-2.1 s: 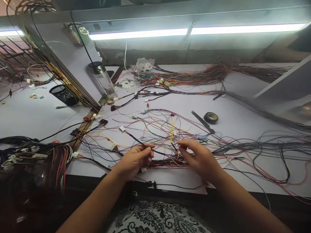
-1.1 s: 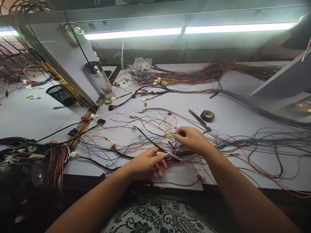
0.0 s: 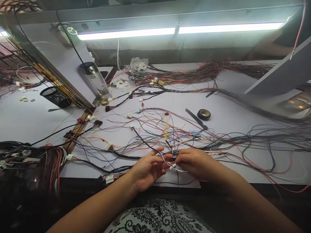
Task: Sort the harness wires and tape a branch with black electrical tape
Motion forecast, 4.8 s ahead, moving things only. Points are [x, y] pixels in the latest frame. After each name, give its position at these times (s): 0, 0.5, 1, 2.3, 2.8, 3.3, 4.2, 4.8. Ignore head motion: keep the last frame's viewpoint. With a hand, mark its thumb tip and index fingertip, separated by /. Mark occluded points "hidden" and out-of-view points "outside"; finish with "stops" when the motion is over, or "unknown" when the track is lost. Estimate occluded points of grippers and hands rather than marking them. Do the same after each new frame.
multicolored wire harness with connectors: [170, 150] [170, 150] [170, 150] [169, 151] [168, 150] [165, 151] [163, 153] [163, 152]
left hand: [164, 162]/[162, 149] [166, 155]/[165, 152] [167, 158]/[165, 150] [122, 165]/[124, 164] [123, 158]/[123, 160] [110, 148]/[121, 142] [103, 154]/[103, 163] [104, 158]/[103, 168]
right hand: [179, 162]/[177, 167] [183, 162]/[179, 164] [174, 155]/[171, 157] [184, 160]/[177, 157] [158, 149]/[154, 144] [159, 168]/[152, 167] [160, 168]/[151, 165] [161, 168]/[152, 163]

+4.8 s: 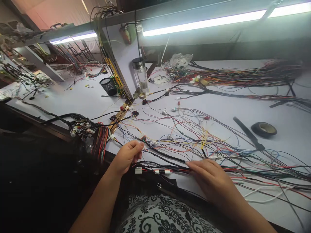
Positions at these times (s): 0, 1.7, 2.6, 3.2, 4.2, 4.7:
multicolored wire harness with connectors: [205, 157] [206, 158] [206, 150] [205, 153] [208, 149] [209, 149]
left hand: [144, 144]/[140, 152] [156, 141]/[156, 140] [154, 146]/[155, 146] [156, 145]/[158, 145] [172, 142]/[172, 145] [175, 161]/[173, 141]
right hand: [198, 173]/[190, 165] [262, 199]/[259, 191] [189, 172]/[180, 154] [203, 125]/[199, 122] [197, 161]/[194, 161] [199, 165]/[194, 162]

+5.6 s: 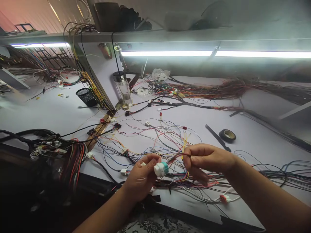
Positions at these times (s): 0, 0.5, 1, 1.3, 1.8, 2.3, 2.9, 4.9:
left hand: [155, 161]/[157, 156] [147, 152]/[152, 151] [140, 162]/[145, 161] [140, 163]/[141, 161] [144, 167]/[146, 165] [145, 167]/[148, 167] [148, 168]/[150, 167] [161, 185]/[169, 166]
right hand: [188, 153]/[182, 159] [155, 161]/[149, 153] [156, 159]/[152, 159] [155, 163]/[153, 165] [153, 169]/[152, 171] [152, 170]/[152, 173] [151, 168]/[153, 173] [267, 200]/[259, 186]

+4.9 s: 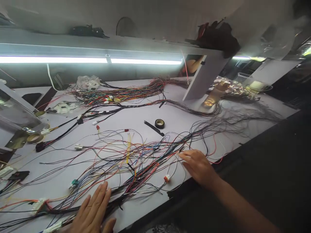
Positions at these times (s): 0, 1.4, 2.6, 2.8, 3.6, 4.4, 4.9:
multicolored wire harness with connectors: [133, 171] [134, 172] [130, 177] [128, 176] [118, 181] [69, 201] [56, 214]
left hand: [113, 217]/[112, 190] [97, 179]/[97, 177] outside/[138, 192] outside/[137, 201] outside outside outside
right hand: [185, 163]/[179, 157] [189, 156]/[187, 151] [110, 175]/[100, 170] [104, 173]/[94, 165] [92, 178]/[83, 180] outside outside

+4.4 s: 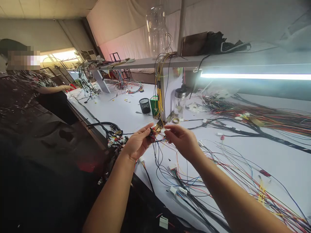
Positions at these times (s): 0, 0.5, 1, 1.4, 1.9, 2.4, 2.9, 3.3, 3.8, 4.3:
multicolored wire harness with connectors: [253, 210] [260, 220] [260, 219] [259, 220] [260, 222] [262, 224] [263, 227] [264, 229] outside [270, 232]
left hand: [151, 130]/[154, 125] [158, 133]/[162, 131] [170, 144]/[171, 141] [164, 143]/[169, 145] [161, 145]/[167, 140] [164, 150]/[169, 141] [163, 146]/[168, 142] [165, 147]/[170, 144] [173, 108]/[172, 105] [164, 104]/[167, 106]
right hand: [166, 132]/[164, 131] [172, 147]/[173, 151] [176, 152]/[175, 157] [175, 155]/[177, 159] [177, 155]/[180, 160] [176, 156]/[179, 161] [171, 155]/[171, 160] [173, 155]/[172, 159] [161, 138]/[160, 125] [192, 184]/[193, 185]

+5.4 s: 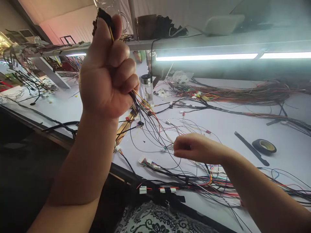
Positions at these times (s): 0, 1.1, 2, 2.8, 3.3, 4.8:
multicolored wire harness with connectors: [207, 172] [204, 169] [207, 165] stops
left hand: [94, 24]/[119, 19] [143, 110]/[140, 107] [165, 150]/[156, 164] [123, 203]/[108, 226] unknown
right hand: [175, 153]/[177, 154] [189, 172]/[187, 174] [192, 174]/[186, 171] [211, 187]/[201, 183] [215, 164]/[220, 168] [212, 160]/[207, 159]

